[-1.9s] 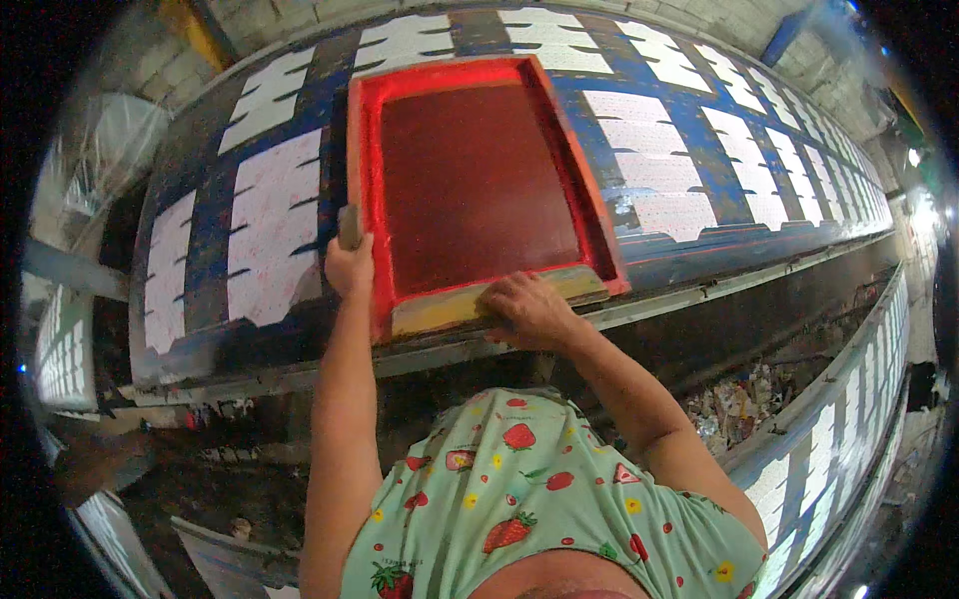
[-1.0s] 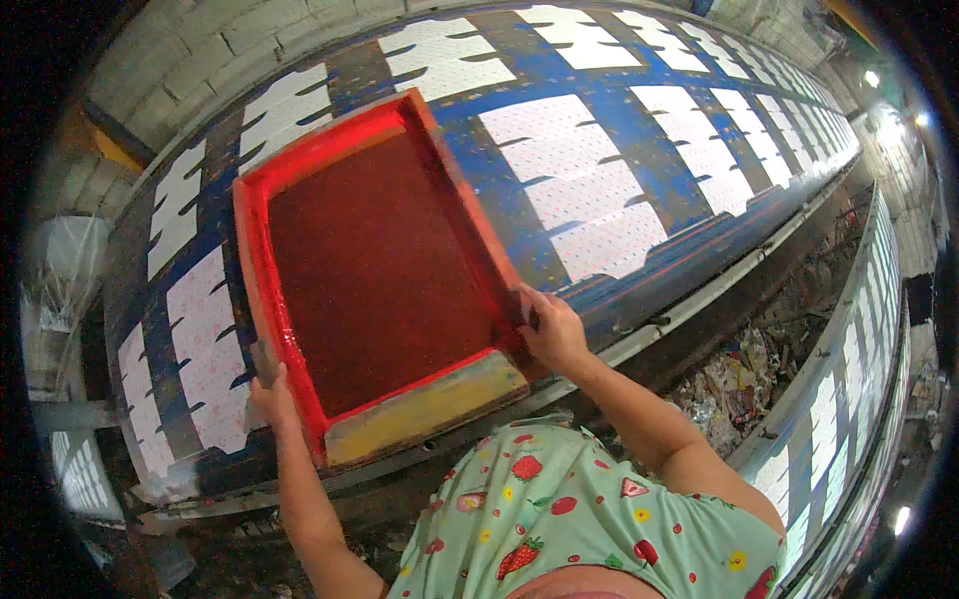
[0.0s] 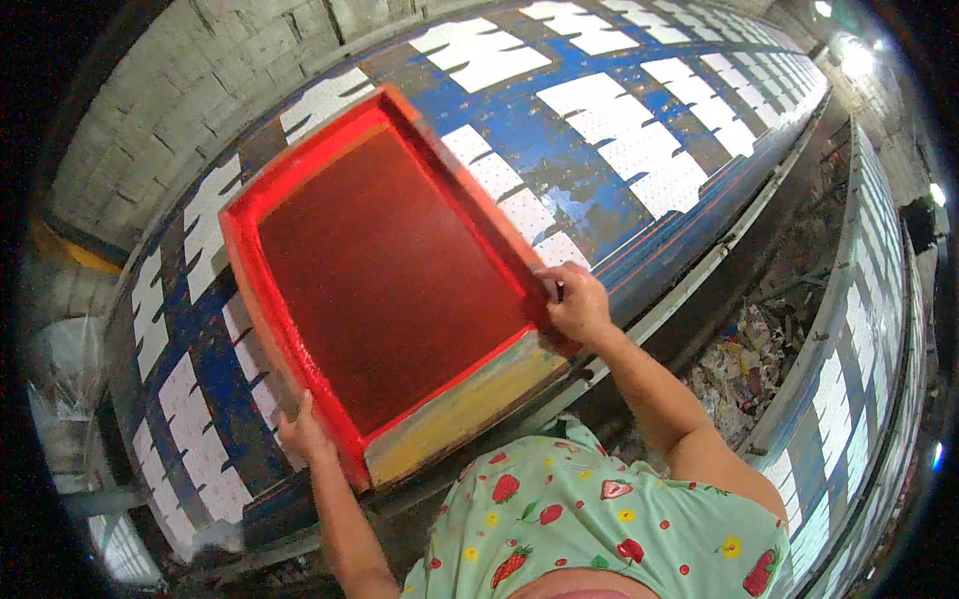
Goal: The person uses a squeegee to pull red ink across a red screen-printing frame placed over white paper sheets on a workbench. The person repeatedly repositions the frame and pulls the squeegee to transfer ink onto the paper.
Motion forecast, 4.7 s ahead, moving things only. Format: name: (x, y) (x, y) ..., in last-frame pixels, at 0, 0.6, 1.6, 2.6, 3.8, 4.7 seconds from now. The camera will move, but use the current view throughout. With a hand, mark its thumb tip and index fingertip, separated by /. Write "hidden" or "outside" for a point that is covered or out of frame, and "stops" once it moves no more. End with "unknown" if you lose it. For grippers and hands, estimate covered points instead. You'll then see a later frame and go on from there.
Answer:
red screen-printing frame: (390, 280) (476, 234) (472, 237) (467, 242) (474, 247) (480, 242)
yellowish wooden squeegee: (468, 407) (566, 353) (559, 328) (455, 197) (475, 216) (572, 349)
left hand: (304, 392)/(292, 391) (386, 353)/(373, 357) (395, 331)/(377, 336) (390, 357)/(376, 351) (385, 351)/(375, 350) (395, 331)/(363, 342)
right hand: (553, 297)/(539, 274) (633, 260)/(619, 236) (567, 338)/(545, 326) (461, 201)/(442, 198) (481, 217)/(471, 218) (568, 382)/(557, 357)

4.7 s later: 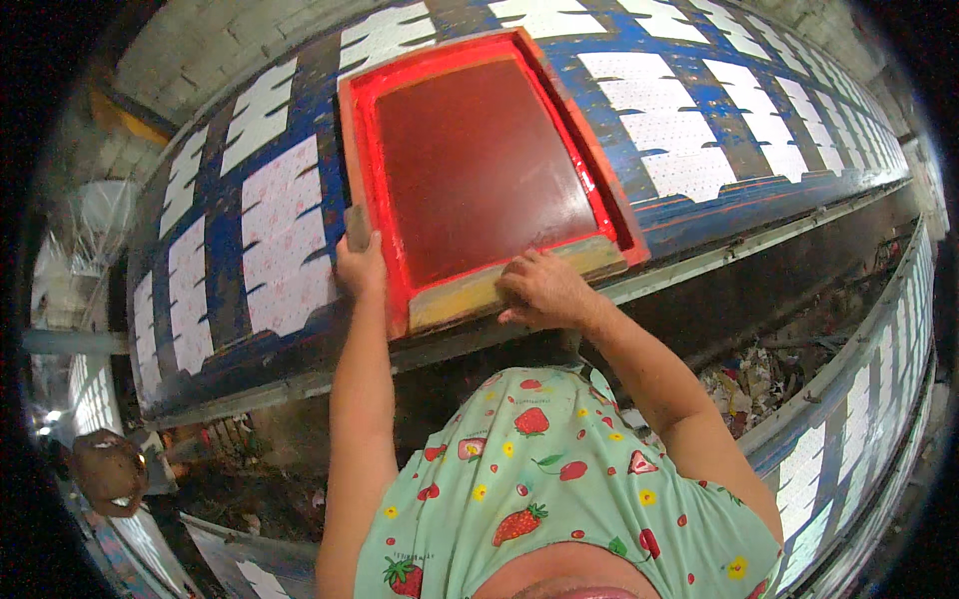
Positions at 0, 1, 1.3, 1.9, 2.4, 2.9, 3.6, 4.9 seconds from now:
red screen-printing frame: (479, 172) (477, 168) (482, 157) (621, 121) (664, 122) (648, 134) (665, 120) (644, 121)
yellowish wooden squeegee: (517, 283) (518, 301) (518, 296) (668, 243) (709, 233) (720, 222) (718, 212) (609, 38)
left hand: (376, 230)/(347, 233) (369, 251)/(358, 262) (363, 249)/(354, 256) (515, 187)/(497, 189) (580, 176)/(564, 178) (578, 182)/(561, 188) (599, 155)/(570, 155) (586, 185)/(564, 188)
right hand: (508, 319)/(506, 290) (624, 226)/(613, 198) (630, 217)/(621, 194) (728, 186)/(722, 173) (754, 189)/(751, 177) (746, 232)/(742, 207) (728, 223)/(714, 207) (610, 40)/(599, 36)

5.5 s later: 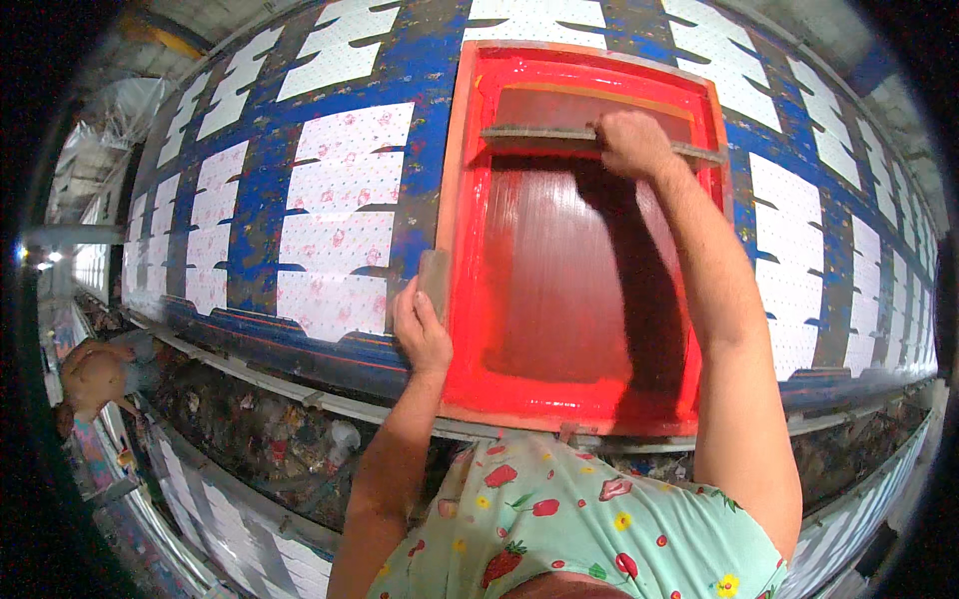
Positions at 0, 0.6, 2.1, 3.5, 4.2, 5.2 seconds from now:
red screen-printing frame: (584, 232) (589, 255) (594, 239) (786, 277) (782, 279) (793, 296)
yellowish wooden squeegee: (604, 141) (590, 376) (568, 400) (751, 404) (771, 410) (775, 391)
left hand: (419, 293)/(415, 278) (440, 265)/(424, 249) (441, 276)/(422, 274) (687, 303)/(671, 298) (704, 305)/(681, 300) (705, 310)/(685, 286)
right hand: (608, 149)/(604, 138) (592, 386)/(581, 367) (702, 363)/(719, 335) (819, 363)/(825, 353) (782, 425)/(786, 407) (778, 403)/(779, 380)

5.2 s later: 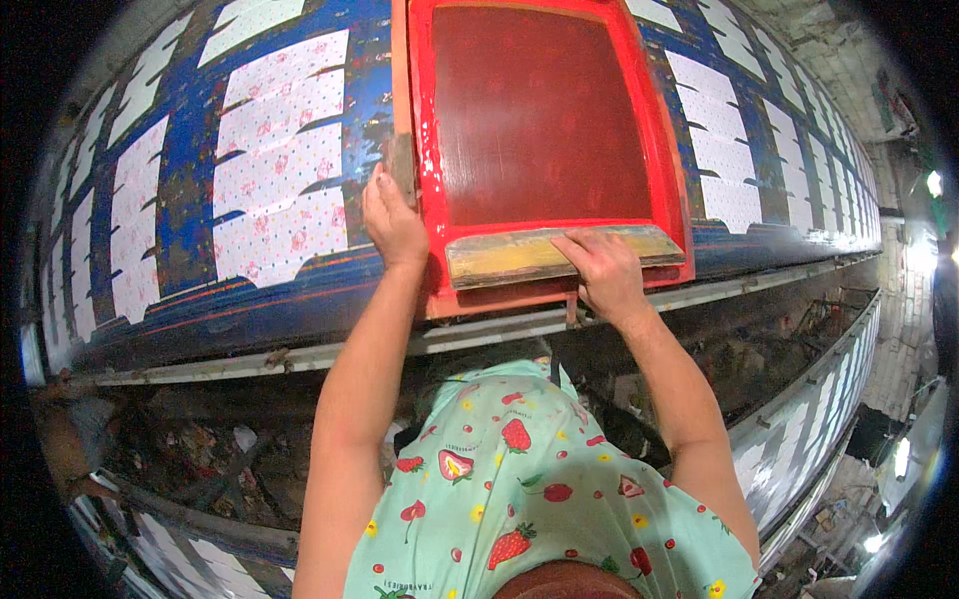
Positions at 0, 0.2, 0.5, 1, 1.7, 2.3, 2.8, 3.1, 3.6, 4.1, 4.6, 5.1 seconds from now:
red screen-printing frame: (539, 127) (540, 121) (537, 120) (529, 110) (537, 128) (543, 131) (562, 126) (549, 120) (549, 123) (639, 115) (717, 145) (726, 149)
yellowish wooden squeegee: (566, 255) (561, 183) (538, 72) outside (552, 125) (566, 276) (580, 278) (569, 275) (571, 280) (671, 256) (736, 259) (744, 259)
left hand: (380, 174)/(381, 166) (375, 183)/(375, 173) (370, 193)/(365, 185) (377, 199)/(364, 195) (378, 179)/(370, 176) (411, 166)/(371, 161) (383, 176)/(362, 178) (379, 182)/(360, 184) (381, 191)/(364, 192) (473, 150)/(454, 149) (628, 168)/(610, 164) (649, 169)/(629, 162)
right hand: (584, 271)/(561, 237) (576, 198)/(549, 167) (550, 76)/(529, 63) outside (564, 128)/(546, 122) (554, 303)/(560, 267) (661, 257)/(667, 238) (660, 236)/(672, 206) (671, 233)/(676, 204) (729, 215)/(732, 192) (763, 228)/(768, 208) (767, 230)/(772, 212)

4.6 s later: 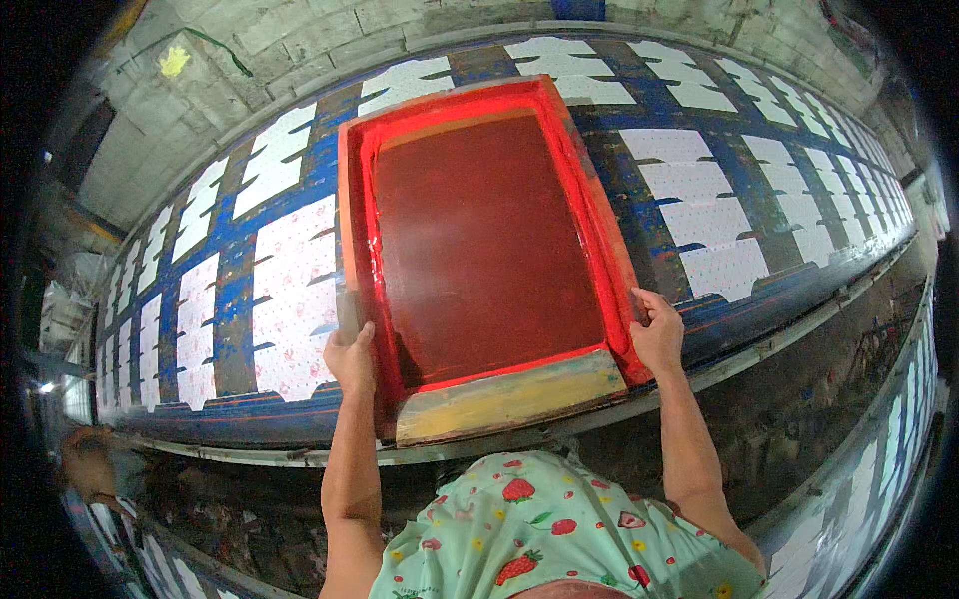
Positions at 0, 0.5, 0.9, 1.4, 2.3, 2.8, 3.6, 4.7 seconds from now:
red screen-printing frame: (484, 250) (503, 247) (504, 255) (493, 269) (493, 254) stops
yellowish wooden squeegee: (511, 398) (530, 394) (529, 396) (531, 359) (503, 278) (482, 143) (446, 148) (484, 119)
left hand: (366, 324)/(356, 325) (383, 320)/(370, 318) (393, 319)/(379, 321) (361, 312)/(378, 309) (365, 321)/(369, 310) (366, 335)/(365, 329) stops
right hand: (634, 323)/(634, 291) (648, 322)/(649, 292) (573, 411)/(553, 388) (552, 362)/(527, 355) (522, 282)/(496, 268) (489, 145)/(470, 141) (460, 142)/(440, 150) (492, 121)/(480, 120)

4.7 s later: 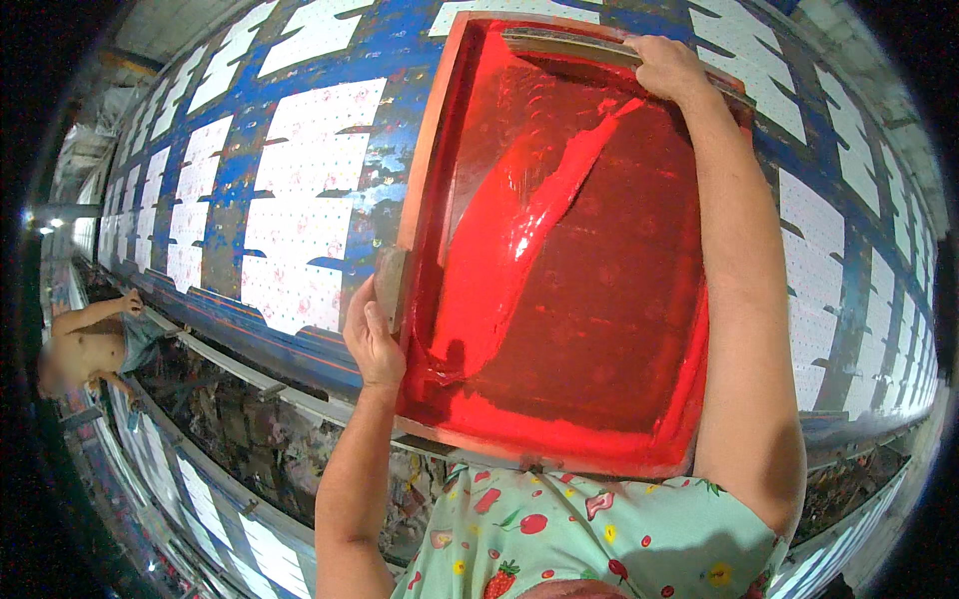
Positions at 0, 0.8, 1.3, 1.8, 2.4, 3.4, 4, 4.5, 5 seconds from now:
red screen-printing frame: (577, 240) (573, 277) (584, 269) (579, 234) (590, 273) (782, 310) (809, 323) (798, 315) (805, 332)
yellowish wooden squeegee: (632, 57) (580, 376) (573, 409) (562, 452) (553, 449) (741, 460) (771, 455) (771, 452) (776, 434)
left hand: (367, 299)/(376, 277) (392, 260)/(399, 247) (388, 246)/(395, 235) (405, 252)/(382, 238) (399, 275)/(386, 267) (634, 313)/(616, 301) (693, 332)/(677, 322) (711, 332)/(682, 316) (705, 335)/(693, 307)
right hand: (643, 65)/(625, 54) (600, 391)/(579, 369) (589, 425)/(571, 404) (676, 452)/(692, 436) (680, 417)/(708, 389) (800, 413)/(817, 394) (819, 412)/(832, 397) (771, 474)/(776, 459) (777, 441)/(775, 422)

